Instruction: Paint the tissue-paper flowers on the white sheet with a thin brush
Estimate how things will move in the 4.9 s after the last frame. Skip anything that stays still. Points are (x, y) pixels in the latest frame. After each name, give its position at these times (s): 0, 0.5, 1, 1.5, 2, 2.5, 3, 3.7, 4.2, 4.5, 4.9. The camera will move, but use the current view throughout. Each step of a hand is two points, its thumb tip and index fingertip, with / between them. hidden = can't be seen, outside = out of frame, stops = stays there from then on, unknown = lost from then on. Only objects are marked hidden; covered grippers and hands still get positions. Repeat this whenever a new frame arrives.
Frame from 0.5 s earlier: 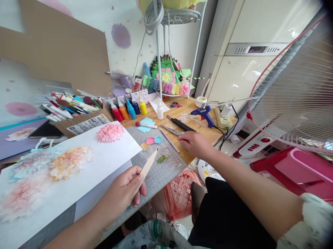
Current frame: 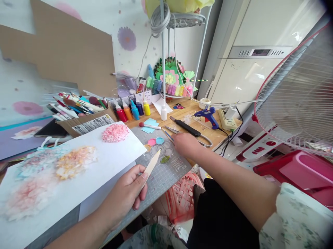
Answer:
thin blue paintbrush: (171, 139) (178, 147) (193, 165) (182, 174) (186, 169) (185, 171) (193, 165) (184, 171) (189, 166) (188, 175) (189, 169)
left hand: (151, 170)/(147, 182) (151, 173)/(148, 184) (152, 172)/(147, 184) (151, 172)/(148, 185) (151, 173)/(148, 185) (152, 172)/(148, 185) (147, 168)/(150, 179) (150, 173)/(144, 186) (150, 174)/(146, 185) (149, 177)/(154, 178) (150, 177)/(156, 175)

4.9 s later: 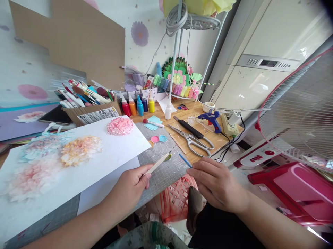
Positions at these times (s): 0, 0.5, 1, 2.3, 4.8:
flat wooden craft stick: (154, 167) (149, 177) outside (132, 221) hidden
thin blue paintbrush: (193, 168) (196, 150) (188, 145) (188, 247) (177, 141)
left hand: (153, 172)/(158, 172) (149, 182)/(141, 206) unknown
right hand: (197, 179)/(185, 174) (191, 151)/(189, 150) (181, 141)/(181, 143) outside (170, 137)/(175, 144)

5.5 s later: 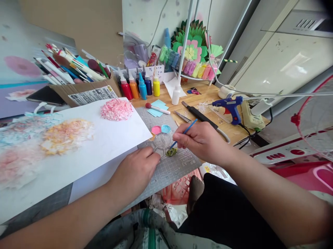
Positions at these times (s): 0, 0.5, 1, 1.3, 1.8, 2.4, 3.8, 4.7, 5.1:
thin blue paintbrush: (183, 134) (183, 135) (195, 139) (204, 140) (249, 168) hidden hidden hidden hidden
clear plastic paint palette: (162, 140) (163, 141) (166, 140) (173, 137) (170, 137) hidden (19, 207) (38, 199) (35, 197)
left hand: (155, 161)/(158, 163) (156, 160)/(158, 164) (160, 159)/(162, 163) (171, 151)/(170, 153) (163, 159)/(142, 151) unknown
right hand: (173, 133)/(182, 146) (174, 136)/(181, 148) (185, 139)/(190, 153) (194, 140)/(196, 152) (227, 166)/(217, 173) unknown

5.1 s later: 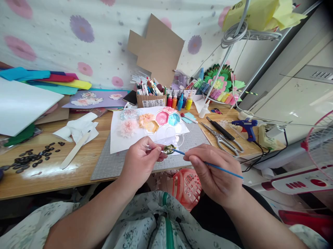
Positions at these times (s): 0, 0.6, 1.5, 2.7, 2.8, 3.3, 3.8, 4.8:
thin blue paintbrush: (206, 163) (201, 166) (200, 173) (221, 149) (220, 149) (224, 156) (224, 164) (210, 169)
clear plastic paint palette: (163, 131) (164, 133) (165, 132) (156, 129) (157, 128) (157, 129) (156, 129) (161, 131)
left hand: (163, 146)/(158, 152) (165, 146)/(159, 152) (163, 147)/(159, 153) (160, 144)/(150, 148) (161, 144)/(151, 148) (161, 144)/(151, 149) (159, 144)/(150, 149) (162, 146)/(157, 153)
right hand: (192, 159)/(186, 160) (192, 160)/(189, 163) (188, 166)/(185, 167) (223, 148)/(211, 147) (223, 148)/(211, 148) (225, 151)/(212, 150) (218, 163)/(208, 158) (195, 164)/(187, 165)

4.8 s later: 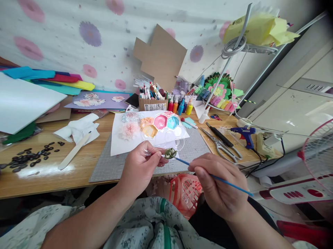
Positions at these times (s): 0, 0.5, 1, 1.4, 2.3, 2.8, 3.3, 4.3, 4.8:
thin blue paintbrush: (211, 175) (208, 178) (213, 177) (217, 175) (218, 163) (218, 169) (217, 172) (207, 178) (206, 173)
left hand: (164, 151)/(159, 157) (162, 150)/(156, 157) (163, 152)/(158, 158) (165, 152)/(157, 157) (167, 152)/(158, 155) (166, 152)/(158, 158) (165, 151)/(161, 157) (159, 151)/(158, 156) (157, 150)/(157, 156)
right hand: (197, 170)/(188, 170) (198, 172)/(190, 173) (200, 170)/(193, 172) (203, 170)/(196, 171) (206, 160)/(199, 164) (208, 164)/(200, 166) (204, 166)/(197, 166) (192, 169)/(187, 169) (194, 168)/(188, 167)

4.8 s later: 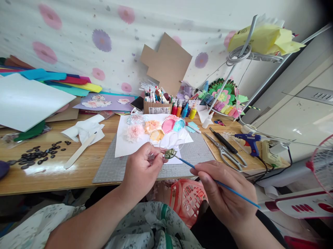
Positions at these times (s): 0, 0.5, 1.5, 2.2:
thin blue paintbrush: (212, 179) (210, 192) (212, 185) (219, 178)
right hand: (200, 173)/(194, 172) (198, 184)/(188, 180) (201, 180)/(191, 176) (206, 173)/(199, 173)

